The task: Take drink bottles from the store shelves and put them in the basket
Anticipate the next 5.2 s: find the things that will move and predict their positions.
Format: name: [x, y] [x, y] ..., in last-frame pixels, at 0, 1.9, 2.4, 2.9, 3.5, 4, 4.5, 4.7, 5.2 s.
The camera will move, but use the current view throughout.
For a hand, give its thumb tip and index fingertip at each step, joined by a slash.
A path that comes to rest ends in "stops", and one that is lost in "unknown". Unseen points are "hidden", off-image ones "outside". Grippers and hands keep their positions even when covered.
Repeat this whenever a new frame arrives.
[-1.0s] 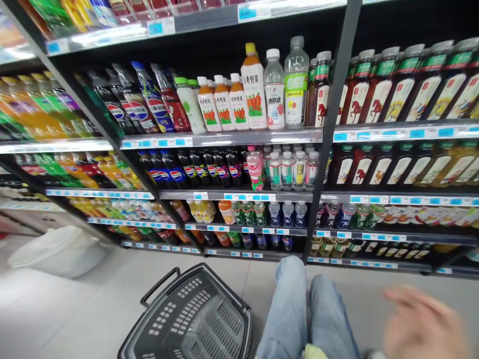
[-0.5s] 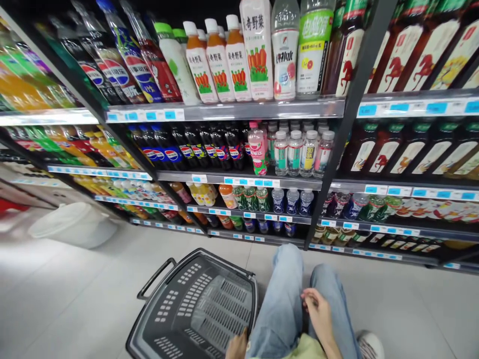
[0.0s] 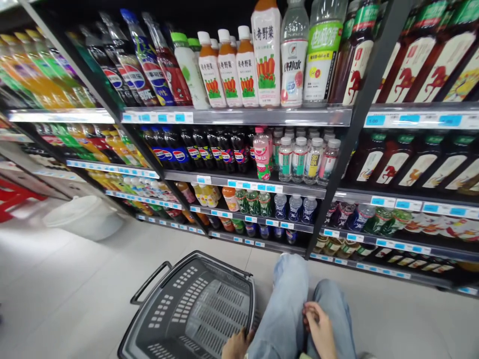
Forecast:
blue-label drink bottle with white cap: [281, 205] [276, 224] [291, 266] [298, 301] [288, 297] [292, 298] [293, 301] stops
left hand: [249, 337]/[250, 335] [274, 234]/[277, 223] [290, 264]/[289, 259] [279, 280]/[276, 270] [268, 275]/[266, 268] [274, 274]/[271, 271] [275, 275]/[271, 273] [277, 276]/[273, 276] [278, 273]/[274, 272]

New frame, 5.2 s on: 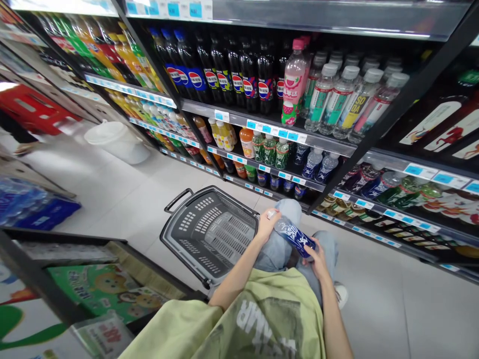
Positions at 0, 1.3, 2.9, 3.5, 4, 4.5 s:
blue-label drink bottle with white cap: [293, 235] [294, 235] [286, 232] [237, 215] [239, 230] [251, 232]
left hand: [282, 213]/[278, 213] [281, 213]/[278, 213] [277, 214]/[275, 215] [241, 208]/[240, 208] [242, 230]/[240, 228] [253, 230]/[250, 228]
right hand: [303, 246]/[306, 239] [301, 249]/[309, 238] [311, 239]/[302, 252] [306, 241]/[305, 243] [305, 240]/[304, 242] [298, 236]/[298, 241]

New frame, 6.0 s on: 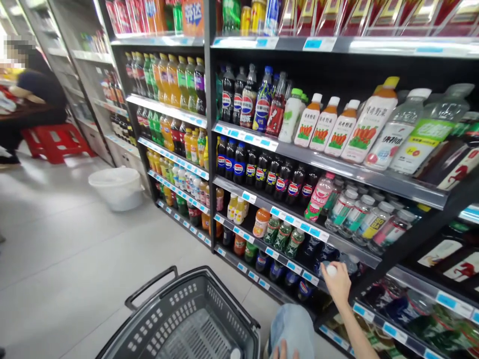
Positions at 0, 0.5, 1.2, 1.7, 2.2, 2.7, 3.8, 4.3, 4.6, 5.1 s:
blue-label drink bottle with white cap: [331, 273] [339, 317] outside outside outside outside outside outside outside outside

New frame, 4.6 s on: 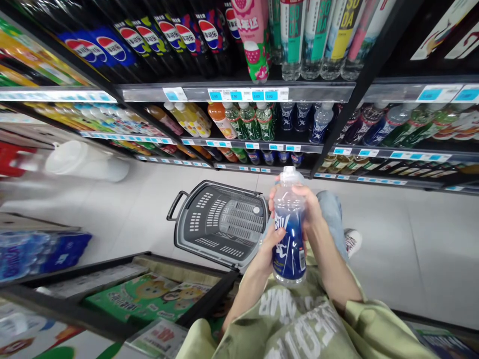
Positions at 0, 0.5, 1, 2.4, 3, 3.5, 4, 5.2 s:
blue-label drink bottle with white cap: [289, 227] [279, 217] [253, 218] [257, 226] stops
blue-label drink bottle with white cap: [321, 123] [321, 123] [321, 123] [321, 123] [321, 123] [321, 123] [318, 125] [314, 194]
left hand: [284, 228]/[296, 220] [289, 224]/[274, 209] [245, 218]/[238, 202] [258, 228]/[256, 221] [257, 225]/[256, 218] [285, 198]/[284, 190] [297, 214]/[295, 200] [303, 217]/[305, 206]
right hand: [288, 188]/[274, 181] [266, 205]/[269, 188] [245, 220]/[252, 191] [277, 224]/[269, 226] [276, 223]/[268, 225] [298, 179]/[296, 175] [308, 122]/[332, 110] [330, 175]/[308, 178]

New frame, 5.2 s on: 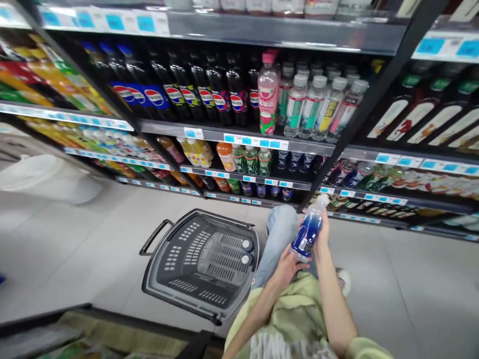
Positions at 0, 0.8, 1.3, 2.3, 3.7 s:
blue-label drink bottle with white cap: [310, 227] [298, 228] [297, 227] [303, 233] [302, 237]
left hand: [300, 251]/[301, 240] [289, 249]/[301, 250] [294, 254]/[301, 247] [308, 262]/[299, 247] [304, 253]/[302, 247]
right hand: [324, 211]/[305, 212] [304, 207]/[291, 215] [301, 205]/[292, 209] [299, 212]/[299, 213] [300, 209]/[299, 216]

